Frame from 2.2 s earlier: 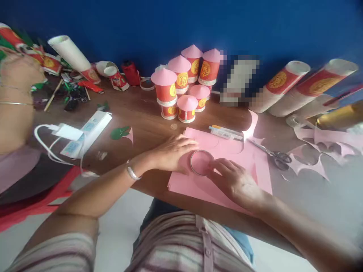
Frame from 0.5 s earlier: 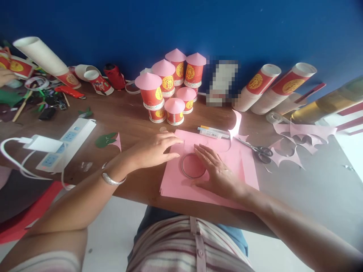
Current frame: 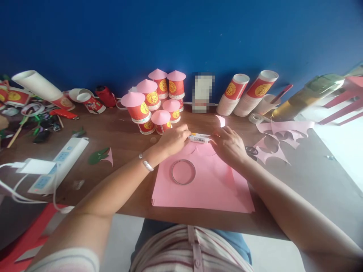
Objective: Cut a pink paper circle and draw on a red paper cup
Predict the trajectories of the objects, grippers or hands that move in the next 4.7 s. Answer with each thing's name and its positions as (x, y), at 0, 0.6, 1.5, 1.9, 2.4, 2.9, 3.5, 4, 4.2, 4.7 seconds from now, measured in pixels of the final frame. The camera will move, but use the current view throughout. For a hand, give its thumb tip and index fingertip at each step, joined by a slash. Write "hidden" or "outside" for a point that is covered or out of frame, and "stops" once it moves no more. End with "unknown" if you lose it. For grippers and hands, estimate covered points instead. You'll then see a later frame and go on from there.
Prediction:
white marker with yellow end: (201, 135) (201, 135) (202, 134) (208, 129) (207, 136) (215, 141) (220, 140) (217, 141) stops
yellow marker cap: (192, 134) (192, 134) (192, 132) (196, 125) (195, 133) (194, 145) (193, 139) (163, 146) (161, 143) (160, 141)
left hand: (187, 137)/(188, 138) (187, 141)/(187, 138) (189, 140)/(189, 138) (189, 141)/(189, 138) (191, 137)/(192, 134) (197, 146)/(197, 142) (192, 140)/(195, 136) (163, 146)/(164, 142) (159, 145)/(159, 141) (168, 153)/(168, 146)
right hand: (212, 138)/(211, 140) (214, 138)/(210, 140) (212, 134)/(210, 136) (216, 132)/(213, 133) (212, 136)/(211, 136) (206, 141)/(201, 146) (212, 137)/(205, 141) (208, 139)/(208, 145) stops

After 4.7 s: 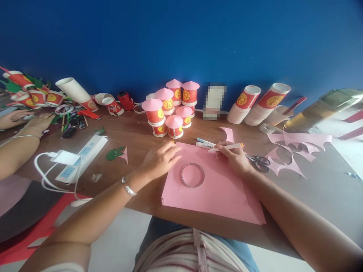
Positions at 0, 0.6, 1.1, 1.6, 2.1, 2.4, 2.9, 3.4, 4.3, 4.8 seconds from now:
white marker with yellow end: (227, 147) (226, 147) (226, 147) (226, 147) (226, 147) (226, 147) (225, 147) (227, 147) (213, 150) (205, 149)
left hand: (179, 155)/(180, 149) (193, 186)/(192, 164) (193, 186)/(193, 168) (193, 186)/(193, 166) (194, 188)/(192, 166) (194, 188)/(193, 166) (194, 187)/(193, 165) (193, 185)/(192, 165) (195, 185)/(192, 165) (196, 184)/(187, 174)
right hand: (218, 145)/(217, 150) (219, 144)/(215, 149) (218, 145)/(216, 151) (217, 145)/(215, 150) (217, 145)/(215, 151) (217, 145)/(215, 152) (216, 146)/(213, 153) (217, 146)/(219, 151) (205, 152)/(209, 155) (199, 151)/(202, 155)

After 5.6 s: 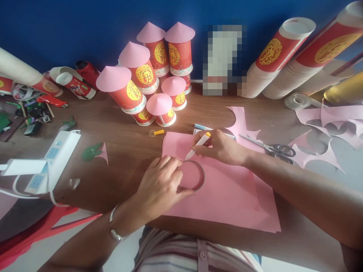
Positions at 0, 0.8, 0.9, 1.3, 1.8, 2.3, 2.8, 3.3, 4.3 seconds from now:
white marker with yellow end: (198, 145) (225, 196) (225, 203) (218, 226) (204, 234) (232, 184) (194, 167) (195, 169) (154, 157)
left hand: (193, 188)/(177, 182) (195, 190)/(177, 182) (195, 190)/(177, 184) (193, 189)/(176, 183) (192, 189)/(176, 184) (194, 191)/(175, 184) (194, 191)/(179, 181) (186, 164)/(197, 162) (167, 162)/(165, 160)
right hand: (194, 149)/(196, 152) (220, 191)/(217, 191) (222, 198)/(216, 199) (219, 219)/(210, 224) (205, 225)/(196, 227) (223, 197)/(212, 184) (195, 186)/(182, 169) (194, 185)/(186, 174) (198, 184)/(184, 157)

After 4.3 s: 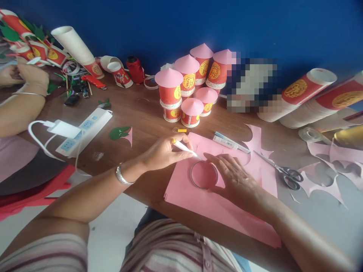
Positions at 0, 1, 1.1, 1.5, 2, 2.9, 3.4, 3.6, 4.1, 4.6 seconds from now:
white marker with yellow end: (184, 147) (200, 140) (201, 140) (204, 139) (198, 145) (174, 170) (181, 203) (186, 207) (197, 218) (203, 223)
left hand: (195, 154)/(192, 152) (208, 151)/(208, 149) (210, 152)/(209, 149) (211, 151)/(209, 150) (203, 151)/(202, 149) (182, 172)/(182, 171) (179, 200)/(186, 198) (187, 213)/(190, 201) (196, 219)/(200, 209) (203, 223)/(205, 214)

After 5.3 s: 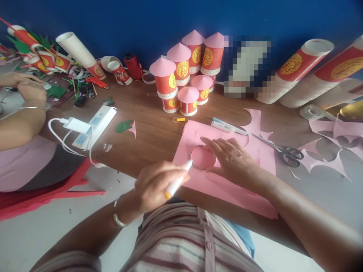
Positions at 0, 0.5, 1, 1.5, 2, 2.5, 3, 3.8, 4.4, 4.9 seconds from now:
white marker with yellow end: (178, 181) (196, 111) (199, 117) (201, 114) (200, 113) (200, 113) (200, 113) (199, 110) (199, 110) (189, 94)
left hand: (184, 176)/(186, 171) (208, 117)/(202, 111) (210, 120)/(208, 117) (207, 115)/(206, 113) (203, 112)/(199, 111) (203, 111)/(199, 111) (203, 112)/(201, 111) (202, 110)/(198, 108) (201, 110)/(197, 109) (192, 90)/(187, 92)
right hand: (207, 165)/(202, 139) (207, 167)/(200, 141) (242, 124)/(237, 121) (231, 129)/(227, 124) (229, 129)/(228, 124) (245, 123)/(241, 123) (236, 129)/(236, 127) (267, 120)/(264, 119) (237, 127)/(224, 127) (223, 128)/(216, 127)

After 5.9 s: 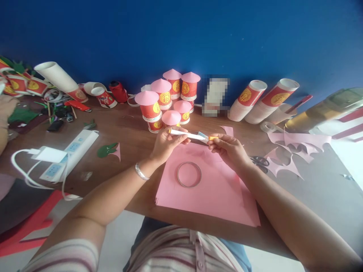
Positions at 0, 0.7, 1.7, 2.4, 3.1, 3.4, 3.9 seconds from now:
metal ring: (188, 174) (188, 174) (188, 174) (191, 175) (145, 155) (143, 152) (140, 148)
white marker with yellow end: (187, 134) (190, 139) (196, 143) (200, 142) stops
yellow marker cap: (213, 138) (209, 143) hidden (214, 149) stops
left hand: (187, 135)/(186, 132) (192, 141)/(190, 137) (191, 146)/(186, 132) (187, 191)/(204, 168) (148, 164)/(153, 147) (148, 157)/(153, 143) (162, 165)/(167, 155)
right hand: (214, 139)/(211, 138) (208, 146)/(205, 145) (209, 146)/(208, 149) (210, 146)/(209, 137) (210, 147)/(207, 138) stops

